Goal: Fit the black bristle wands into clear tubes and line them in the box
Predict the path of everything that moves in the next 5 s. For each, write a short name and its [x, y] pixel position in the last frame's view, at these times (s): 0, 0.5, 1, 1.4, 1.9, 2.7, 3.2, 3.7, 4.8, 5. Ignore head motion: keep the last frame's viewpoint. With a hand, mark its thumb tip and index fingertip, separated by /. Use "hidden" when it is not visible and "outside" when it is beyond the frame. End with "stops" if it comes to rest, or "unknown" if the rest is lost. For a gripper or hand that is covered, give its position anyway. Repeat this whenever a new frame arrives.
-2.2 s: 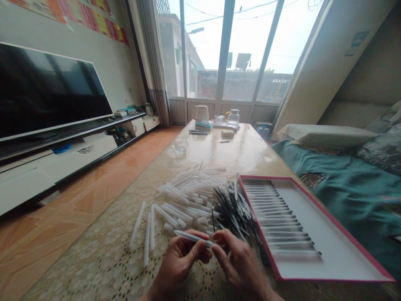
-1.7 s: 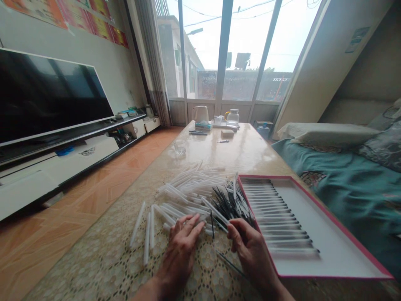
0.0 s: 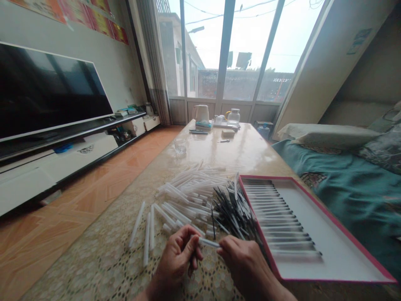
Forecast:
clear tube with black insert: [210, 242] [220, 229] [292, 245] [295, 266] [303, 263] stops
short translucent cap: [199, 239] [207, 223] hidden hidden hidden hidden hidden hidden hidden hidden
clear plastic tube: hidden hidden hidden hidden hidden [203, 222] [179, 225] [171, 222] [183, 226] [184, 227]
thin black wand: hidden hidden hidden hidden hidden [212, 224] [212, 224] [211, 230] [226, 229] [225, 229]
left hand: [202, 235]/[201, 242] [200, 232]/[200, 220] [195, 225]/[196, 224] [194, 225]/[195, 224] [183, 220]/[181, 220] [197, 230]/[198, 228] [185, 220]/[186, 223] [170, 219]/[173, 220] [183, 226]/[186, 224] [185, 226]/[188, 225]
right hand: [221, 248]/[224, 259] [232, 235]/[230, 245] [302, 249]/[297, 246] [303, 262]/[303, 261] [243, 237]/[237, 239] [224, 228]/[224, 233] [218, 239]/[218, 245] [226, 242]/[222, 246] [239, 226]/[237, 226] [235, 231]/[228, 232]

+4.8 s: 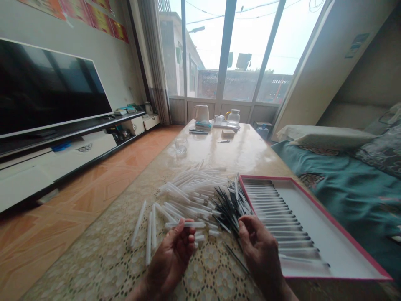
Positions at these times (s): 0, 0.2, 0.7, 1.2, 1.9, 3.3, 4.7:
clear plastic tube: [185, 225] [186, 226] [185, 227] [186, 227] [190, 230] [194, 233] [194, 232]
thin black wand: [228, 228] [226, 228] [223, 228] [218, 229] [202, 232] [197, 234] [198, 233]
left hand: [185, 225]/[188, 223] [187, 225]/[190, 224] [188, 225]/[191, 225] [190, 226]/[192, 225] [195, 228]/[197, 228] [199, 230]/[202, 231] [200, 229]/[203, 230]
right hand: [241, 225]/[238, 225] [236, 230]/[230, 231] [230, 230]/[224, 233] [228, 227]/[224, 231] [217, 236]/[216, 237] [222, 235]/[223, 251] [221, 237]/[221, 246]

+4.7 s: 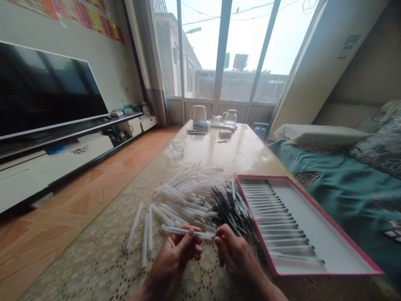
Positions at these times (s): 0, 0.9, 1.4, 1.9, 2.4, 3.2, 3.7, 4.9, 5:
clear plastic tube: [190, 233] [190, 233] [207, 220] [216, 212] [207, 221] [202, 228] [208, 239] [288, 246] [296, 262]
thin black wand: [194, 234] [194, 234] [209, 221] [217, 213] [208, 222] [204, 229] [209, 240] [290, 246] [299, 262]
short translucent cap: hidden hidden [196, 240] [195, 242] [182, 221] [186, 225] [198, 236] hidden hidden
left hand: [196, 230]/[199, 231] [196, 232]/[199, 232] [197, 235]/[198, 232] [193, 249]/[201, 244] [185, 220]/[183, 214] [188, 222]/[187, 224] [200, 234]/[199, 235] [194, 252]/[193, 251] [194, 252]/[193, 250]
right hand: [217, 237]/[217, 247] [216, 236]/[218, 250] [222, 233]/[217, 236] [229, 226]/[225, 226] [229, 231]/[222, 227] [224, 236]/[218, 232] [218, 244]/[217, 253] [294, 245]/[294, 250] [304, 257]/[302, 261]

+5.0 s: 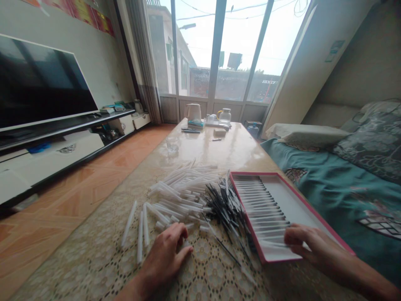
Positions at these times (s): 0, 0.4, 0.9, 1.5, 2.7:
clear plastic tube: hidden hidden [197, 210] [188, 230] [165, 221]
left hand: [188, 246]/[188, 245] [188, 248]/[187, 244] [185, 235]/[190, 233] [193, 231]/[195, 223] [168, 220]/[171, 220]
right hand: [290, 245]/[288, 249] [269, 233]/[270, 239] [204, 214]/[199, 211] [214, 230]/[212, 234] [227, 229]/[223, 230]

